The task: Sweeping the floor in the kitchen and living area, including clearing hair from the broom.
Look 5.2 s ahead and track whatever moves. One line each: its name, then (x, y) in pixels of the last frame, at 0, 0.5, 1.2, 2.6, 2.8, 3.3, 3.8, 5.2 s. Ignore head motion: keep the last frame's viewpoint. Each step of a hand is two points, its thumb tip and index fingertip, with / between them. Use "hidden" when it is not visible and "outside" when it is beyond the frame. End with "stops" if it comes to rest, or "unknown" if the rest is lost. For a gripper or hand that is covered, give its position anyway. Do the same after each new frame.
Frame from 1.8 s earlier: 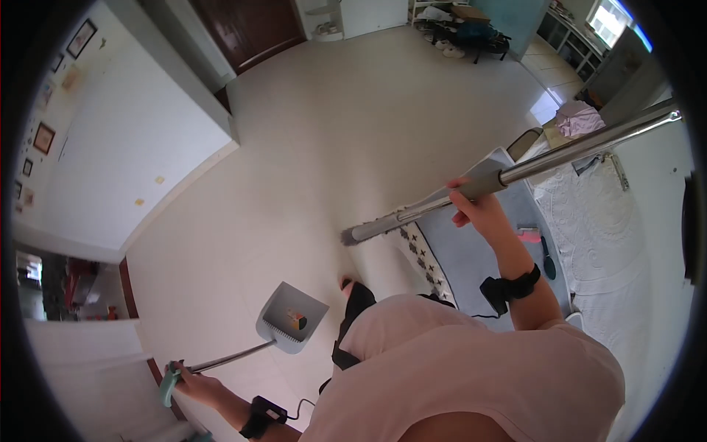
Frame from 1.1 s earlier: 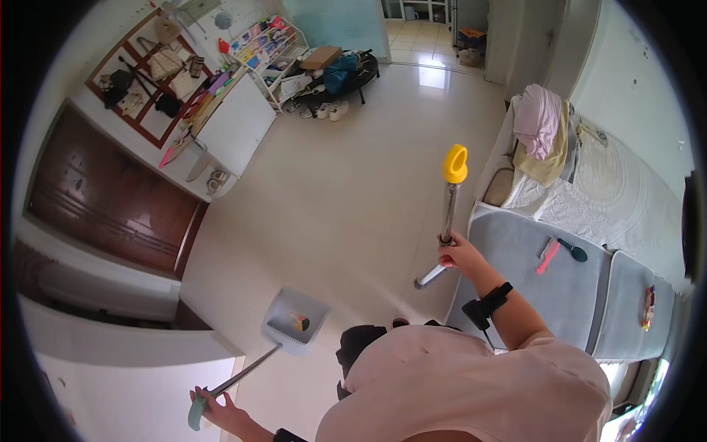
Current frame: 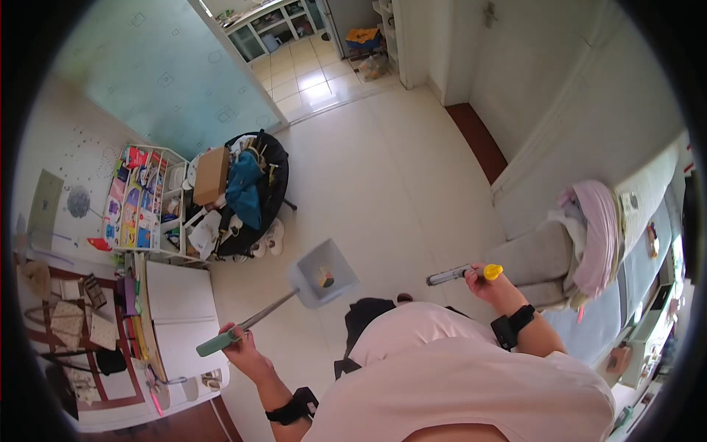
gray broom with yellow-tipped handle: (464, 272) (396, 142) (362, 64) (290, 56) (299, 48) (324, 49) (286, 44) (304, 21)
gray dustpan with long teal-grip handle: (323, 275) (290, 136) (292, 47) (280, 30) (280, 28) (271, 30) (253, 40) (259, 49)
left hand: (237, 328)/(228, 326) (223, 143)/(226, 145) (247, 56)/(247, 59) (261, 27)/(261, 32) (258, 27)/(257, 30) (239, 32)/(240, 35) (224, 44)/(224, 48) (211, 49)/(212, 54)
right hand: (474, 262)/(474, 269) (415, 151)/(412, 155) (378, 67)/(381, 71) (297, 53)/(299, 58) (312, 46)/(314, 49) (319, 59)/(318, 59) (292, 43)/(296, 46) (303, 23)/(309, 23)

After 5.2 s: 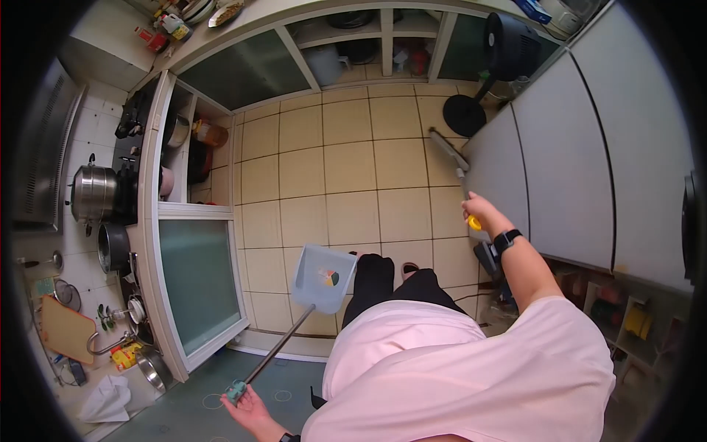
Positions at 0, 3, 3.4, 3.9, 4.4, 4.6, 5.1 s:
gray broom with yellow-tipped handle: (462, 177) (239, 182) (213, 166) (254, 251) (265, 276) (277, 282) (267, 315)
gray dustpan with long teal-grip handle: (324, 278) (273, 251) (275, 262) (334, 309) (371, 345) (376, 348) (370, 357)
left hand: (219, 398)/(223, 390) (331, 376)/(337, 378) (396, 376)/(387, 370) (436, 366)/(428, 360) (461, 367)/(451, 361) (455, 363)/(446, 355) (448, 365)/(440, 355)
right hand: (463, 205)/(470, 192) (257, 151)/(256, 159) (233, 146)/(231, 148) (261, 211)/(256, 218) (287, 255)/(276, 255) (279, 246)/(272, 249) (284, 289)/(277, 294)

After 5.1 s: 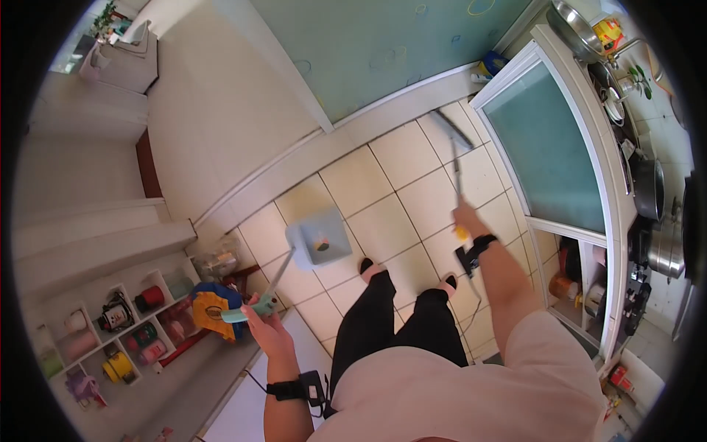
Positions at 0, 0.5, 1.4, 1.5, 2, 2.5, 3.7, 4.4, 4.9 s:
gray broom with yellow-tipped handle: (456, 168) (400, 207) (525, 226) (532, 218) (471, 287) (437, 383) (432, 318) outside outside
gray dustpan with long teal-grip handle: (318, 239) (313, 263) (409, 326) (413, 328) (407, 369) (391, 405) (390, 422) (401, 441) outside
left hand: (241, 318)/(253, 305) (242, 332)/(253, 319) outside/(326, 435) outside/(333, 436) outside/(369, 430) outside/(369, 433) outside outside outside
right hand: (449, 216)/(453, 200) (459, 244)/(439, 226) (541, 263)/(540, 248) (537, 250)/(536, 243) (495, 324)/(492, 301) (490, 388)/(484, 371) (460, 330)/(455, 319) outside/(422, 440) outside

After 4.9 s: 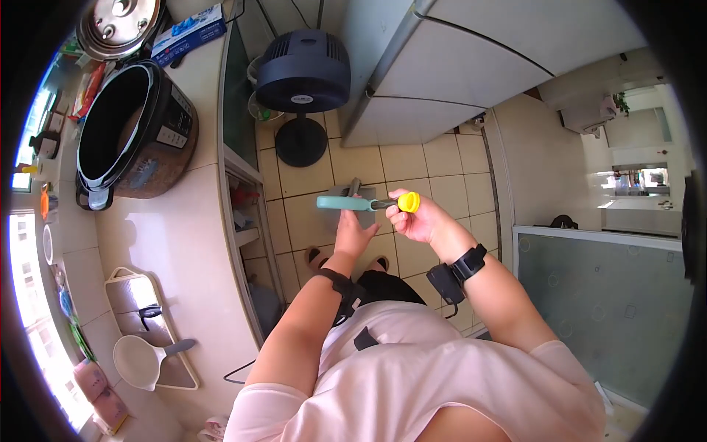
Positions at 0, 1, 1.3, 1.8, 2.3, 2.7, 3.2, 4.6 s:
gray broom with yellow-tipped handle: (381, 203) (286, 208) (281, 231) (286, 291) (314, 346) (333, 338) (405, 260) (332, 34)
gray dustpan with long teal-grip handle: (351, 210) (284, 189) (275, 174) (279, 232) (289, 300) (320, 288) (384, 220) (337, 59)
dark blue pedestal fan: (302, 86) (302, 86) (303, 87) (306, 129) (301, 196) (273, 201) (288, 196) (288, 196)
left hand: (375, 225)/(356, 197) (294, 204)/(274, 191) (290, 218)/(270, 210) (292, 279)/(272, 276) (319, 337)/(301, 336) (340, 331)/(314, 322) (406, 251)/(391, 225) (337, 39)/(334, 28)
right hand: (391, 193)/(396, 202) (331, 62)/(333, 60) (293, 37)/(307, 42) (289, 90)/(285, 85) (269, 175)/(261, 168) (243, 175)/(240, 152) (426, 150)/(424, 140) (500, 179)/(498, 180)

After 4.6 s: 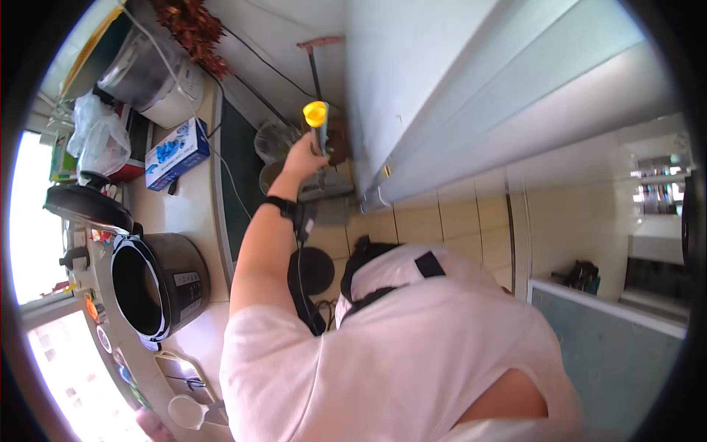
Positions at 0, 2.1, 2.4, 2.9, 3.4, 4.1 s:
left hand: (325, 157)/(323, 139) (471, 202)/(468, 197) (585, 205)/(582, 202) (576, 174)/(572, 172) (617, 188)/(614, 186) (612, 177)/(610, 176)
right hand: (497, 287)/(498, 282) (553, 315)/(550, 317) (572, 302)/(567, 304) (618, 253)/(616, 254) (600, 294)/(598, 294) (629, 281)/(628, 282)

